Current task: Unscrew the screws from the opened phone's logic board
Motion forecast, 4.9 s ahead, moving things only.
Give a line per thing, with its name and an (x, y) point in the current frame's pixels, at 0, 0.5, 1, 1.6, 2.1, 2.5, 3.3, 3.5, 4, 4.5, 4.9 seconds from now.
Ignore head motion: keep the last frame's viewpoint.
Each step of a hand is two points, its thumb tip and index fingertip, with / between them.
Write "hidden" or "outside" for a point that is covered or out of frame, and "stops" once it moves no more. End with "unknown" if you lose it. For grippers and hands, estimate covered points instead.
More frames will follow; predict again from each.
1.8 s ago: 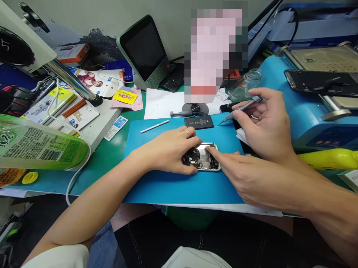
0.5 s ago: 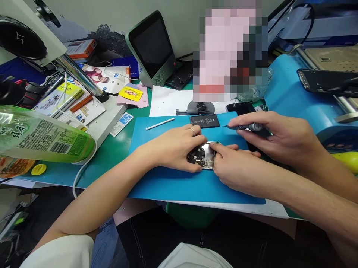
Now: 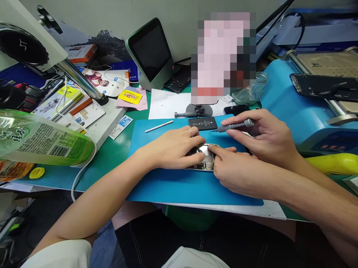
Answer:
left hand: (204, 156)/(202, 146) (203, 145)/(206, 137) (203, 145)/(204, 137) (203, 144)/(206, 138) (204, 144)/(205, 139) (205, 149)/(203, 139) (207, 172)/(207, 147) stops
right hand: (226, 131)/(228, 121) (225, 129)/(228, 121) (225, 128)/(231, 119) (224, 128)/(230, 120) (227, 124)/(234, 116) (231, 123)/(235, 113) (228, 132)/(238, 117) stops

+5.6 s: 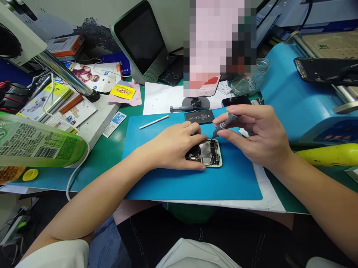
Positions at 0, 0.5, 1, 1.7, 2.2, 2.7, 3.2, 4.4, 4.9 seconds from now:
gray precision screwdriver: (224, 125) (220, 130) (221, 130) (223, 128) (222, 127) (221, 125) (222, 126) (229, 120) (226, 113)
right hand: (217, 134)/(226, 108) (217, 139)/(223, 117) (218, 139)/(226, 115) (220, 137)/(224, 113) (216, 138)/(221, 111) (215, 138)/(221, 107) (215, 138)/(222, 108) (217, 131)/(233, 101) (215, 121)/(233, 101)

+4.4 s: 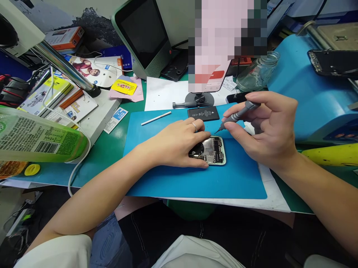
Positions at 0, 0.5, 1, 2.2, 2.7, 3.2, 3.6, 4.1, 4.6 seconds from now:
gray precision screwdriver: (236, 116) (233, 109) (235, 108) (236, 116) (243, 112) (251, 110) (241, 124) (231, 129) (231, 130)
left hand: (207, 165)/(208, 138) (207, 165)/(207, 139) (207, 164)/(208, 139) (204, 128)/(203, 122) (203, 126)/(205, 127) (208, 132)/(206, 128) (206, 165)/(208, 138) (203, 160)/(200, 139) (204, 160)/(199, 140)
right hand: (222, 128)/(243, 95) (220, 117)/(241, 96) (223, 112)/(246, 94) (222, 125)/(242, 105) (228, 120)/(253, 101) (236, 118)/(260, 93) (230, 133)/(245, 102) (223, 138)/(233, 115) (223, 138)/(231, 114)

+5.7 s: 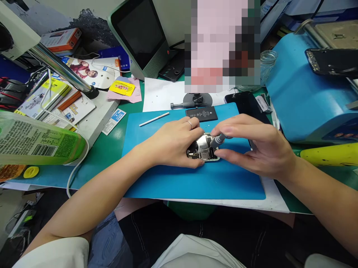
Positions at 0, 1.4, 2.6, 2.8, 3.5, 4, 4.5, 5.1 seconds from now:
gray precision screwdriver: (219, 139) (221, 133) (225, 130) (224, 131) (222, 133) (222, 133) (223, 131) (233, 109)
right hand: (216, 150)/(217, 134) (220, 143)/(222, 121) (217, 139)/(227, 110) (217, 140)/(225, 112) (216, 141)/(224, 115) (216, 143)/(220, 119) (218, 140)/(225, 116) (222, 114)/(242, 94)

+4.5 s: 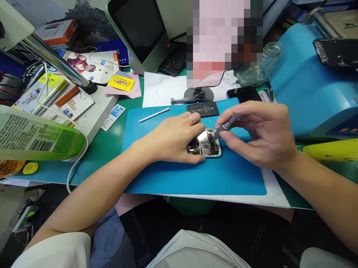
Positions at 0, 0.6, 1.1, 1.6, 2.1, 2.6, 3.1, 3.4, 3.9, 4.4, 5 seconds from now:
gray precision screwdriver: (226, 126) (235, 103) (234, 104) (234, 105) (236, 105) (237, 104) (243, 101) (244, 101) (245, 101) (243, 108) (237, 118)
left hand: (202, 156)/(199, 136) (203, 157)/(199, 137) (203, 157)/(198, 137) (209, 150)/(200, 134) (200, 128)/(202, 120) (204, 122)/(205, 122) (201, 122)/(204, 124) (201, 122)/(204, 124) (198, 118)/(205, 119) (208, 129)/(203, 122) (208, 163)/(207, 132)
right hand: (219, 135)/(228, 110) (224, 108)/(245, 87) (222, 111)/(242, 88) (222, 112)/(241, 90) (224, 111)/(244, 90) (224, 110)/(249, 86) (227, 107)/(259, 82) (229, 108)/(256, 83) (224, 112)/(258, 82) (229, 114)/(252, 87) (228, 125)/(243, 95)

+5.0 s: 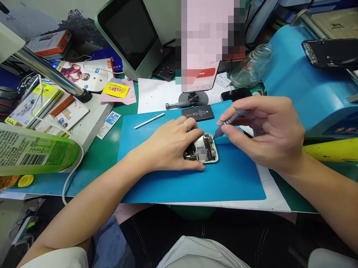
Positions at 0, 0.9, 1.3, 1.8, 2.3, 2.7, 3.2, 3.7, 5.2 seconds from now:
gray precision screwdriver: (228, 123) (224, 127) (224, 128) (223, 127) (223, 133) (220, 128) (221, 130) (221, 129) (230, 116)
left hand: (204, 168)/(202, 136) (203, 165)/(201, 138) (203, 166)/(201, 138) (203, 165)/(201, 138) (203, 165)/(200, 138) (203, 165)/(200, 140) (203, 165)/(200, 138) (203, 165)/(200, 139) (206, 160)/(202, 137)
right hand: (221, 130)/(231, 101) (219, 135)/(218, 116) (218, 134)/(217, 115) (218, 133)/(217, 117) (220, 138)/(217, 123) (217, 137)/(221, 116) (220, 140)/(217, 117) (218, 140)/(217, 117) (214, 128)/(234, 98)

